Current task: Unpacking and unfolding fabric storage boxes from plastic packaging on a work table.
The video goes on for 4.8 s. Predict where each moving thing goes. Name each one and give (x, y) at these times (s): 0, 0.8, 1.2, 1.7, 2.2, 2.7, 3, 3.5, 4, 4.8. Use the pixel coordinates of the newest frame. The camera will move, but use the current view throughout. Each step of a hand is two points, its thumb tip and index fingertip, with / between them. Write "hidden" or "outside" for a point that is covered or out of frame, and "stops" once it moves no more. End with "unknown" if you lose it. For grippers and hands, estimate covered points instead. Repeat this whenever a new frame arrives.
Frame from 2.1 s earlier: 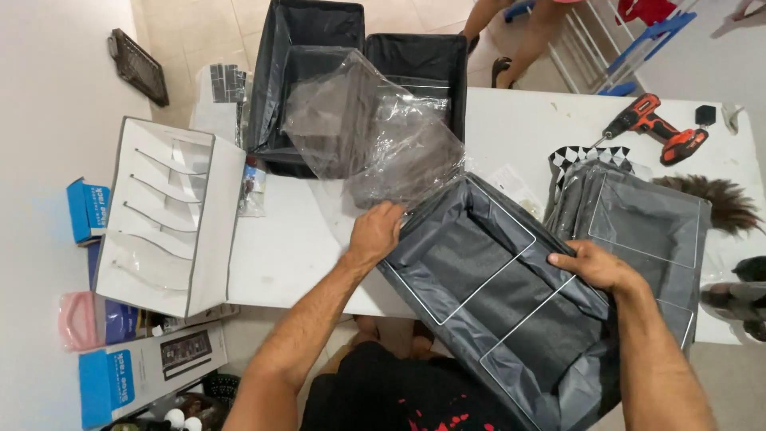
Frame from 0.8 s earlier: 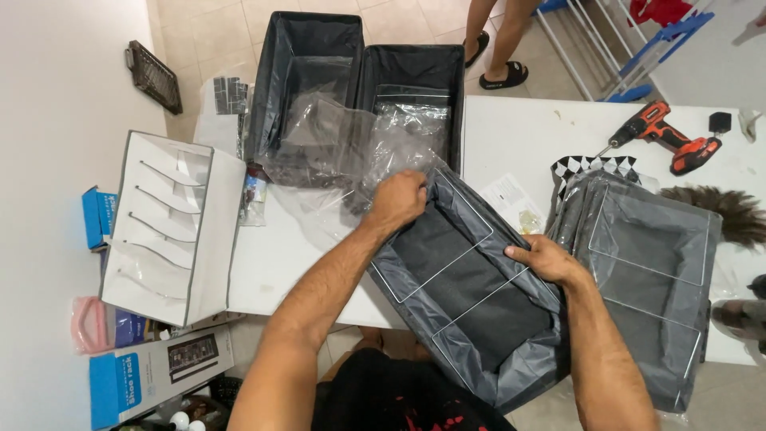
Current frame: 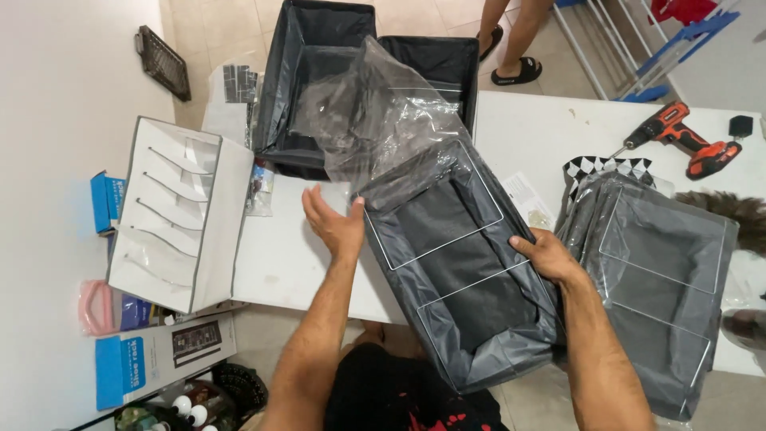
gray collapsible fabric box: (464, 266) (412, 275) (406, 273) (404, 257) (400, 254) (400, 244) (399, 239) (394, 237) (406, 228) (424, 230)
clear plastic bag: (381, 126) (390, 121) (395, 155) (398, 181) (398, 221) (399, 228) (399, 231) (394, 233) (406, 225) (421, 227)
left hand: (363, 201)/(331, 190) (354, 202)/(353, 200) (351, 228)/(348, 229) (341, 280)/(354, 287) (351, 285)/(354, 286) (340, 307)/(345, 302) (340, 324)/(340, 311) (328, 319)/(327, 304) (355, 330)/(339, 292) (412, 342)/(415, 313)
right hand: (508, 238)/(514, 247) (501, 167)/(482, 169) (475, 206)/(469, 217) (480, 280)/(469, 276) (474, 291)/(465, 284) (477, 309)/(471, 297) (477, 329)/(474, 314) (469, 337)/(473, 312) (477, 318)/(482, 300) (477, 317)/(482, 315)

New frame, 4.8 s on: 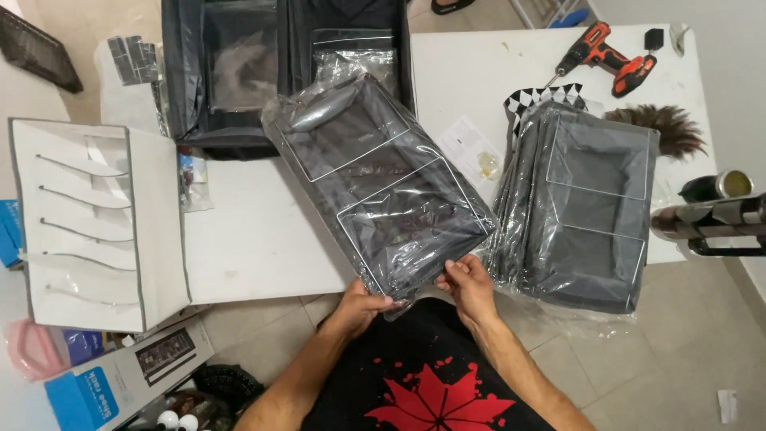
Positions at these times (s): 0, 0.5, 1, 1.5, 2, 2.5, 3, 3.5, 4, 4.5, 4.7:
gray collapsible fabric box: (383, 188) (377, 184) (362, 185) (355, 189) (358, 188) (352, 191) (350, 187) (345, 186) stops
clear plastic bag: (379, 186) (372, 184) (343, 171) (272, 131) (270, 124) (280, 118) stops
left hand: (392, 300)/(390, 272) (349, 248)/(354, 242) (218, 122)/(222, 124) (156, 94)/(116, 89) (364, 199)/(348, 189) (345, 190)/(344, 174) (320, 203)/(325, 197) (323, 227)/(326, 215) (366, 163)/(365, 161) (315, 219)/(314, 210) (302, 243)/(299, 237)
right hand: (450, 263)/(454, 260) (427, 262)/(432, 243) (423, 268)/(432, 247) (423, 254)/(428, 232) (427, 246)/(429, 228) (418, 246)/(413, 237) (434, 228)/(417, 230) (427, 188)/(430, 187) (422, 189)/(430, 190) (425, 195)/(431, 201) (423, 198)/(429, 204)

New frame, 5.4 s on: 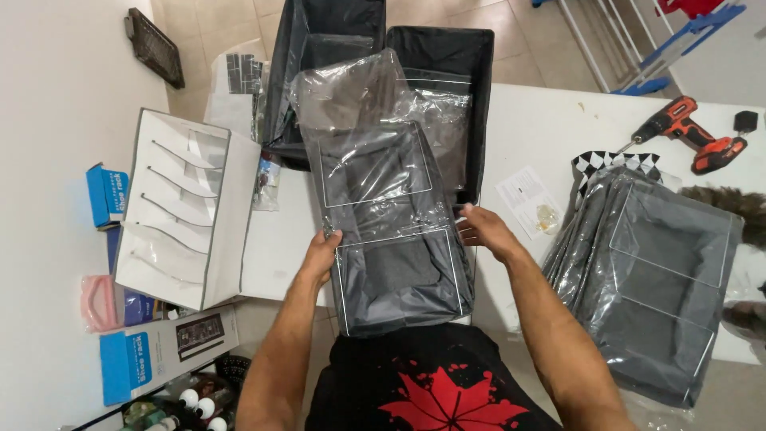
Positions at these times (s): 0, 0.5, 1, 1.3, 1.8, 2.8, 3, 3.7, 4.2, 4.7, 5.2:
gray collapsible fabric box: (390, 227) (399, 228) (401, 223) (396, 207) (369, 96) (333, 213) (357, 229) (374, 251) (383, 258) (395, 248) (389, 243)
clear plastic bag: (369, 150) (393, 195) (401, 225) (397, 225) (368, 88) (328, 199) (356, 211) (376, 239) (386, 243) (397, 239) (390, 238)
left hand: (341, 230)/(344, 231) (352, 271)/(353, 272) (350, 308)/(342, 274) (280, 320)/(311, 240) (210, 59)/(216, 71) (237, 204)/(188, 214) (260, 224)/(200, 168) (280, 197)/(287, 202) (276, 208)/(291, 201) (326, 213)/(330, 198) (314, 206)/(315, 212)
right hand: (465, 207)/(459, 218) (457, 256)/(456, 259) (474, 330)/(482, 283) (506, 302)/(499, 247) outside/(527, 7) (400, 157)/(417, 120) (442, 172)/(464, 148) (453, 241)/(467, 215) (506, 223)/(495, 227) (468, 266)/(492, 201) (462, 238)/(468, 234)

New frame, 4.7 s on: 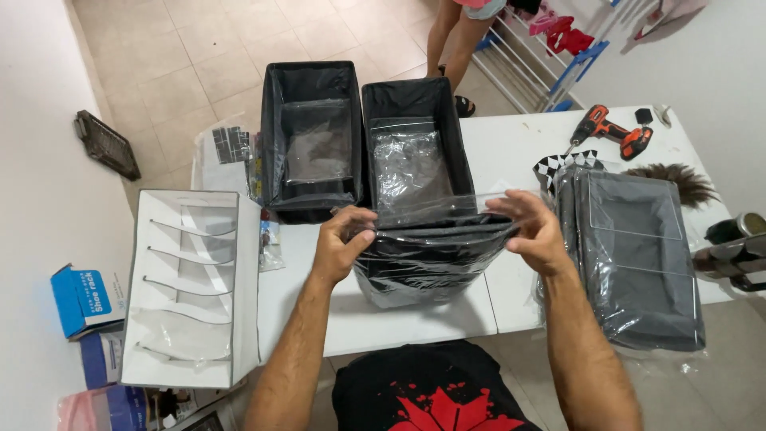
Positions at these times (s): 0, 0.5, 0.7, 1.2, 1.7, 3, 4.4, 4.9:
gray collapsible fabric box: (429, 257) (423, 255) (423, 255) (423, 254) (425, 252) (432, 274) (643, 255) (643, 255)
clear plastic bag: (429, 249) (423, 250) (423, 250) (423, 250) (426, 248) (433, 271) (642, 256) (642, 256)
gray collapsible fabric box: (415, 153) (415, 153) (415, 153) (415, 153) (415, 153) (415, 153) (421, 154) (431, 198)
clear plastic bag: (409, 166) (409, 166) (409, 166) (409, 166) (409, 166) (409, 166) (409, 166) (428, 203)
left hand: (375, 231)/(373, 218) (368, 223)/(370, 229) (362, 225)/(363, 238) (349, 225)/(348, 241) (350, 228)/(347, 236) (388, 273)/(388, 259) (414, 220)/(415, 239) (382, 269)/(378, 265)
right hand: (509, 246)/(511, 190) (493, 228)/(497, 223) (494, 222)/(501, 234) (507, 223)/(515, 232) (516, 220)/(524, 232) (506, 282)/(501, 252) (608, 331)/(598, 339) (541, 323)/(537, 325)

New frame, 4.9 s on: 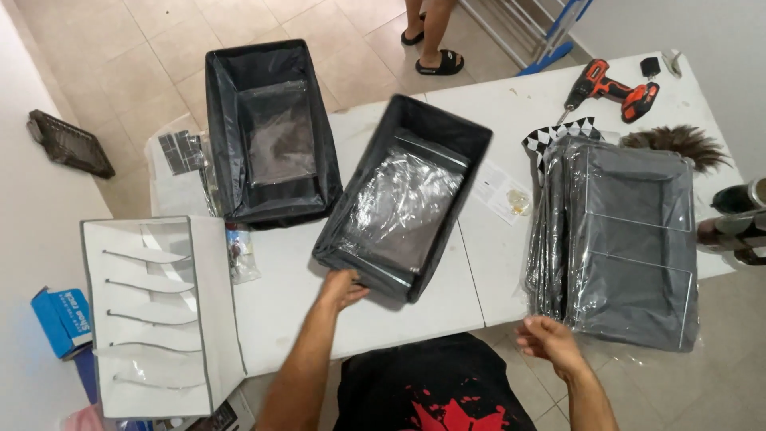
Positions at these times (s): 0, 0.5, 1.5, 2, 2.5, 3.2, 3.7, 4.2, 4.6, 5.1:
gray collapsible fabric box: (403, 199) (384, 297) (390, 299) (390, 299) (390, 299) (390, 299) (390, 299) (384, 297) (389, 300) (383, 298)
clear plastic bag: (401, 204) (382, 297) (456, 188) (488, 154) (483, 87) (433, 184) (425, 187) stops
left hand: (357, 279)/(354, 272) (293, 288)/(275, 272) (377, 299)/(393, 306) (422, 132)/(421, 116) unknown
right hand: (527, 324)/(523, 324) (435, 293)/(453, 275) (537, 174)/(549, 168) (608, 73)/(622, 67) (619, 45)/(633, 52) (491, 180)/(492, 183) (448, 271)/(453, 259) (433, 293)/(451, 283) (404, 286)/(410, 284) (380, 303)/(396, 284)

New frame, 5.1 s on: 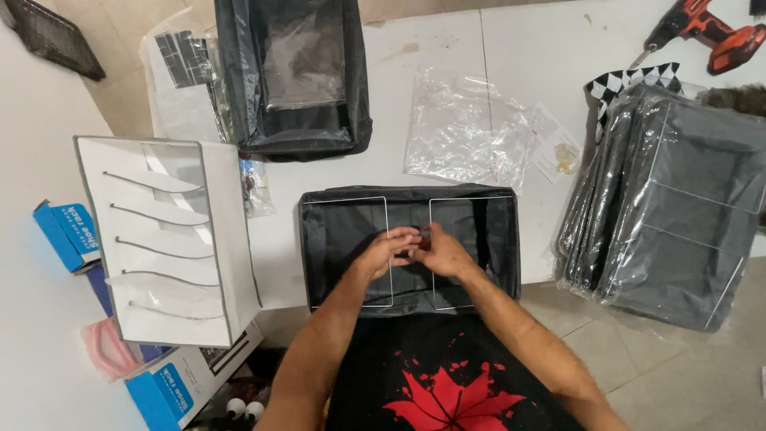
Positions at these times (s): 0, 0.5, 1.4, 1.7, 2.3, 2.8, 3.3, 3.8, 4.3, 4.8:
gray collapsible fabric box: (409, 250) (410, 254) (414, 266) (416, 267) (410, 258) (410, 257) (407, 234) (398, 236) (397, 234) (407, 228)
left hand: (411, 237)/(416, 233) (399, 238)/(439, 235) (339, 216)/(328, 214) (330, 230)/(328, 228) (323, 254)/(325, 252) (328, 290)/(330, 295) (358, 287)/(354, 283) (343, 288)/(319, 254) (365, 246)/(336, 215) (372, 242)/(356, 224)
right hand: (407, 256)/(423, 236) (434, 196)/(450, 184) (435, 229)/(447, 222) (477, 211)/(480, 204) (491, 240)/(493, 233) (496, 279)/(493, 280) (473, 278)/(477, 275) (466, 283)/(484, 243) (460, 264)/(467, 222) (506, 164)/(518, 163)

